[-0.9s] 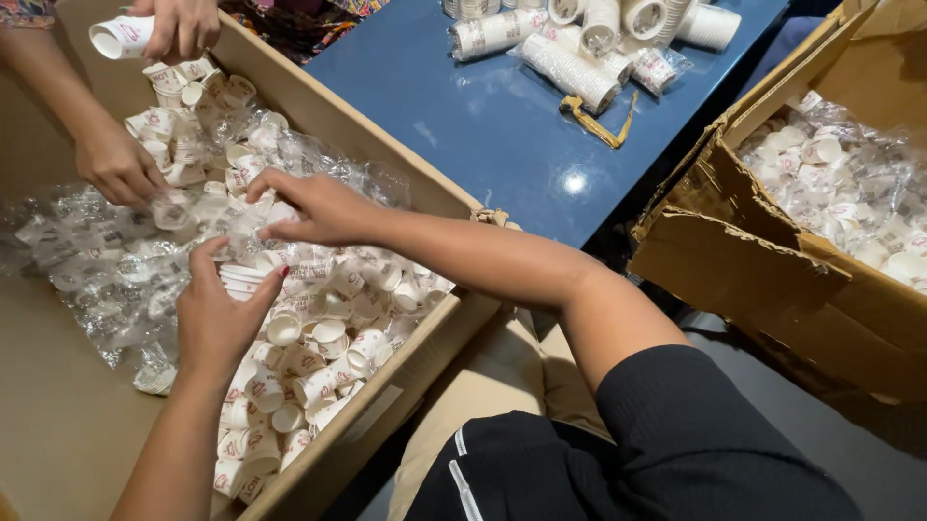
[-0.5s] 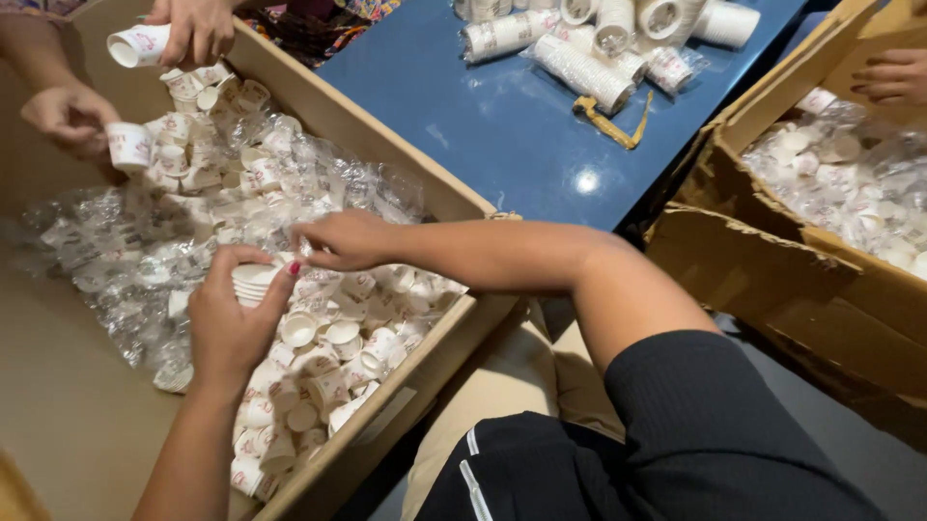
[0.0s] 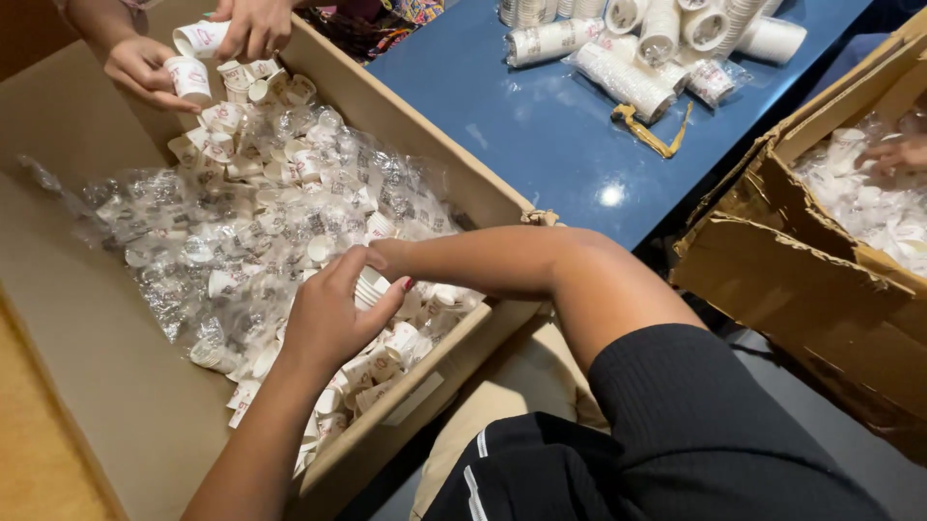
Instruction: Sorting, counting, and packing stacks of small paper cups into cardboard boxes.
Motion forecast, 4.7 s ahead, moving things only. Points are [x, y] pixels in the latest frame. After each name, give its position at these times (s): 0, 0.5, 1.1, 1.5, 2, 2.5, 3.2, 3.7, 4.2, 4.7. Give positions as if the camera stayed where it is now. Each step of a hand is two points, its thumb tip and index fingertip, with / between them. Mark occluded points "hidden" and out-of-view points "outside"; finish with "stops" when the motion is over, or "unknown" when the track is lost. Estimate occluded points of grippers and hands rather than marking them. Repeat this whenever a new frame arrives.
stack of white paper cups: [371, 289] [302, 286] [266, 264] [316, 277] [271, 274] [284, 274] [298, 257] [282, 266] stops
left hand: [401, 285]/[376, 265] [345, 287]/[303, 258] [308, 263]/[264, 240] [349, 271]/[312, 253] [311, 272]/[245, 214] [319, 265]/[283, 244] [326, 255]/[293, 237] [311, 268]/[274, 250] [314, 270]/[279, 252] [315, 272]/[267, 240]
right hand: [370, 280]/[347, 267] [380, 263]/[371, 249] [298, 211]/[295, 224] [408, 298]/[390, 289] [282, 268]/[263, 256] [319, 257]/[311, 243] [400, 276]/[391, 261] [382, 279]/[383, 270] [388, 293]/[365, 289] [317, 246]/[296, 211]

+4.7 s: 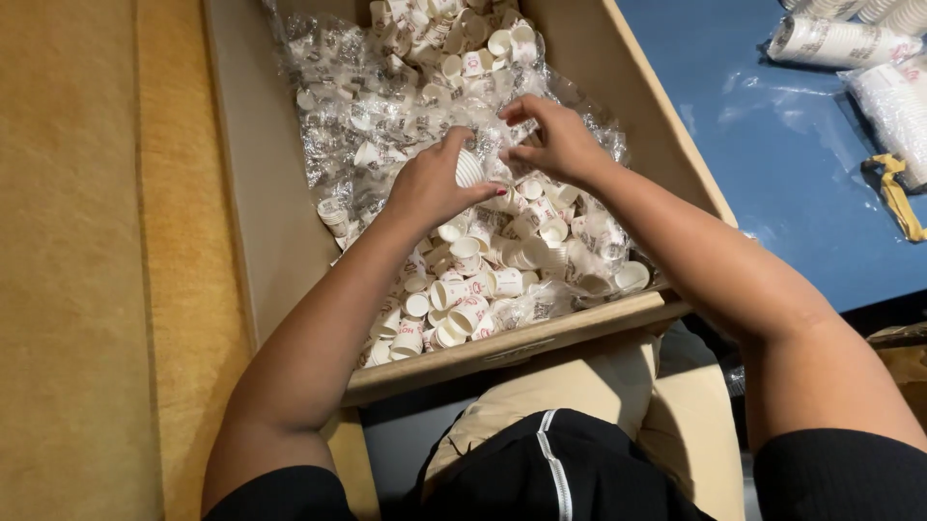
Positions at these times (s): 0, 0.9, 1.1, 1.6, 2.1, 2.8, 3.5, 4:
stack of white paper cups: [469, 169] [468, 183] [469, 183] [469, 179] [478, 187] [465, 168] [475, 178] [473, 181]
short stack of paper cups with red print: hidden hidden [516, 204] [504, 163] [498, 152] hidden hidden hidden
left hand: [498, 190]/[468, 140] [488, 201]/[464, 156] [485, 206]/[465, 154] [490, 199]/[470, 151] [497, 208]/[476, 136] [495, 174]/[474, 146] [507, 207]/[486, 133] [494, 197]/[475, 152]
right hand: [507, 166]/[504, 123] [539, 234]/[515, 204] [530, 199]/[514, 181] [519, 155]/[510, 127] [490, 162]/[489, 111] [492, 180]/[486, 147] [490, 160]/[496, 170] [531, 248]/[535, 244]

